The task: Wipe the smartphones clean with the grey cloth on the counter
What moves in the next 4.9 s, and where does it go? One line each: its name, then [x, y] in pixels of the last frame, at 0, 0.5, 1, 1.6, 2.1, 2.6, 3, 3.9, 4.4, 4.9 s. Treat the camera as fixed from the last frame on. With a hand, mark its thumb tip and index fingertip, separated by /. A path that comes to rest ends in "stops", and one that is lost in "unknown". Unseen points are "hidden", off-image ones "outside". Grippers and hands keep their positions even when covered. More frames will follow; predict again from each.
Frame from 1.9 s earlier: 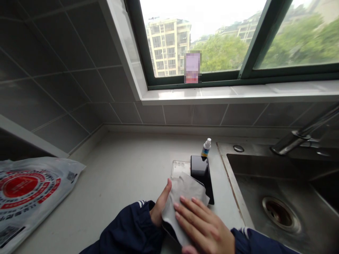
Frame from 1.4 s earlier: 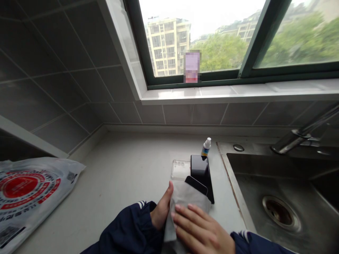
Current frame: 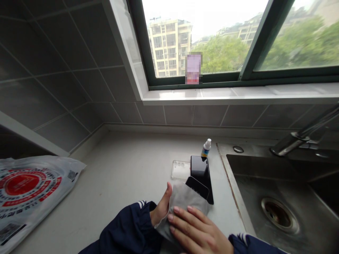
lilac smartphone: [188, 210] [188, 216] [187, 216] [187, 216] [186, 216] [184, 206] [183, 200] [182, 197] [181, 195] [183, 197]
grey cleaning cloth: [183, 210] [193, 199] [197, 199] [196, 199] [195, 198] [183, 211] [179, 215] [180, 204] [172, 206] [170, 204]
left hand: [170, 181]/[193, 199] [172, 186]/[195, 186] [175, 183]/[203, 188] [173, 182]/[197, 181] [173, 181]/[200, 181] unknown
right hand: outside/[171, 229] [189, 223]/[185, 195] [191, 215]/[190, 188] [192, 213]/[188, 188] [191, 214]/[187, 189] outside/[169, 237] outside/[178, 243] [185, 239]/[173, 215] [174, 239]/[165, 216] [170, 219]/[164, 201]

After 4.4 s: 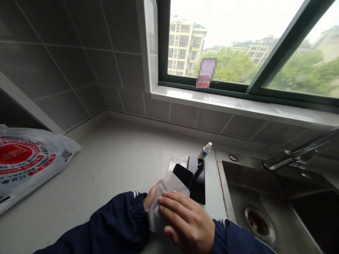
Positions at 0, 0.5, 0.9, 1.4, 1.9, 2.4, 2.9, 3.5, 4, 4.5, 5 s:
lilac smartphone: [175, 192] [177, 194] [177, 203] [175, 196] [174, 200] [172, 201] [171, 203] [170, 203] [169, 203] [169, 206] [170, 209]
grey cleaning cloth: [167, 200] [167, 198] [180, 186] [184, 180] [183, 186] [180, 190] [182, 192] [181, 191] [181, 186] [181, 194] [180, 196]
left hand: [166, 179]/[178, 192] [170, 183]/[184, 184] [177, 180]/[191, 223] [167, 173]/[195, 201] [172, 176]/[191, 204] [171, 176]/[186, 206] [168, 172]/[186, 207] [168, 173]/[183, 212] [168, 173]/[182, 205] [168, 175]/[183, 217] [170, 175]/[186, 218]
right hand: [166, 231]/[160, 209] [165, 211]/[162, 194] [189, 177]/[183, 169] [194, 173]/[190, 167] [187, 188]/[185, 168] [179, 203]/[184, 166] [183, 206]/[184, 172] [178, 209]/[184, 171] [179, 202]/[181, 171] [179, 215]/[183, 169] [176, 223]/[183, 171]

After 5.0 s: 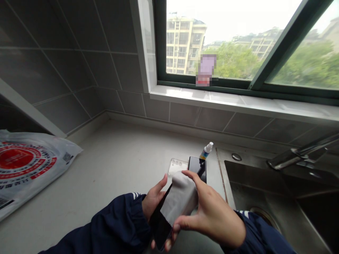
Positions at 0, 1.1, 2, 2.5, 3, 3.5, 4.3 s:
lilac smartphone: [169, 212] [172, 214] [174, 214] [175, 201] [168, 196] [168, 194] [174, 198]
grey cleaning cloth: [180, 199] [189, 189] [187, 187] [191, 180] [197, 176] [188, 190] [200, 173]
left hand: [170, 176]/[186, 222] [170, 177]/[198, 217] [168, 177]/[196, 212] [168, 176]/[197, 196] [164, 173]/[187, 187] [169, 179]/[177, 178] [164, 171]/[187, 177]
right hand: [176, 227]/[183, 173] [189, 190]/[182, 186] [191, 181]/[196, 194] [195, 173]/[196, 186] [202, 166]/[200, 154] [191, 179]/[188, 167] [199, 172]/[200, 174]

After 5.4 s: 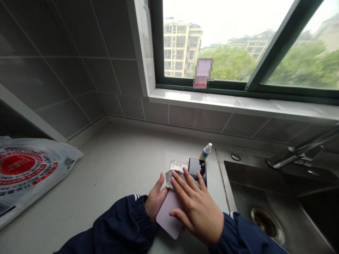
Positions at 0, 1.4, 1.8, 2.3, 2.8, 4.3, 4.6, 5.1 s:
lilac smartphone: [176, 205] [176, 205] [175, 204] [176, 206] [176, 197] [176, 204] [175, 202] [174, 199]
grey cleaning cloth: [177, 181] [181, 182] [177, 188] [183, 180] [169, 213] [184, 180] [190, 178] [179, 206]
left hand: [165, 173]/[187, 177] [166, 172]/[188, 180] [166, 173]/[189, 181] [168, 173]/[188, 180] [166, 171]/[190, 185] [162, 172]/[186, 176] [162, 173]/[184, 175] unknown
right hand: [172, 213]/[170, 180] [171, 215]/[172, 183] [171, 222]/[170, 187] [174, 208]/[176, 178] [163, 243]/[158, 209] [173, 209]/[176, 179] [179, 201]/[183, 175] [161, 247]/[165, 207]

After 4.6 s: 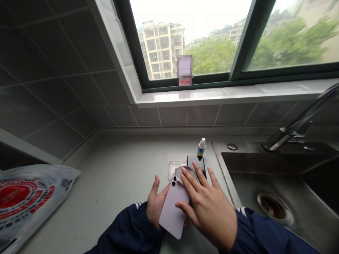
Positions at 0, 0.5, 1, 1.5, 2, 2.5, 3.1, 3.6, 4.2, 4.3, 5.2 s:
lilac smartphone: [176, 204] [175, 201] [174, 198] [176, 208] [179, 214] [178, 210] [177, 205] [176, 202] [178, 202] [177, 200] [175, 197]
grey cleaning cloth: [187, 177] [180, 208] [178, 207] [184, 178] [183, 179] [174, 208] [179, 188] [185, 202] [178, 201] [176, 210] [174, 204]
right hand: [178, 203]/[180, 175] [165, 253]/[166, 211] [170, 234]/[164, 218] [172, 223]/[174, 184] [173, 212]/[172, 179] [168, 243]/[161, 227] [169, 236]/[166, 194] [181, 246]/[172, 214] [170, 247]/[162, 213] [174, 239]/[162, 226] [167, 241]/[156, 217]

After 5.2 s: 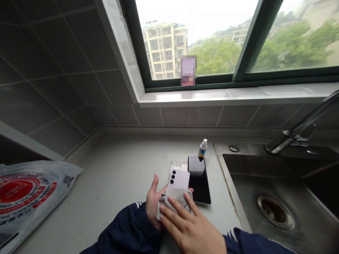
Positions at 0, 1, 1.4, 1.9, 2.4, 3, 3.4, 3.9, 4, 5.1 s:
lilac smartphone: [175, 198] [178, 206] [178, 207] [174, 190] [169, 188] [174, 179] [176, 175] stops
grey cleaning cloth: [174, 205] [181, 181] [193, 181] [195, 198] [187, 214] [189, 219] [189, 212] [188, 214] [189, 216] [188, 224]
left hand: [159, 175]/[187, 184] [160, 176]/[186, 177] [161, 178]/[187, 180] [166, 180]/[180, 176] [171, 185]/[166, 166] [163, 180]/[162, 166] [166, 180]/[163, 165] [168, 180]/[165, 166] [170, 182]/[165, 166] [159, 174]/[161, 166]
right hand: [167, 241]/[157, 217] [174, 213]/[170, 184] [187, 179]/[181, 173] [182, 187]/[187, 197] [168, 215]/[172, 210] [178, 193]/[183, 205] [181, 183]/[183, 194] [182, 185]/[182, 193] [181, 188]/[182, 194] [181, 186]/[172, 189]

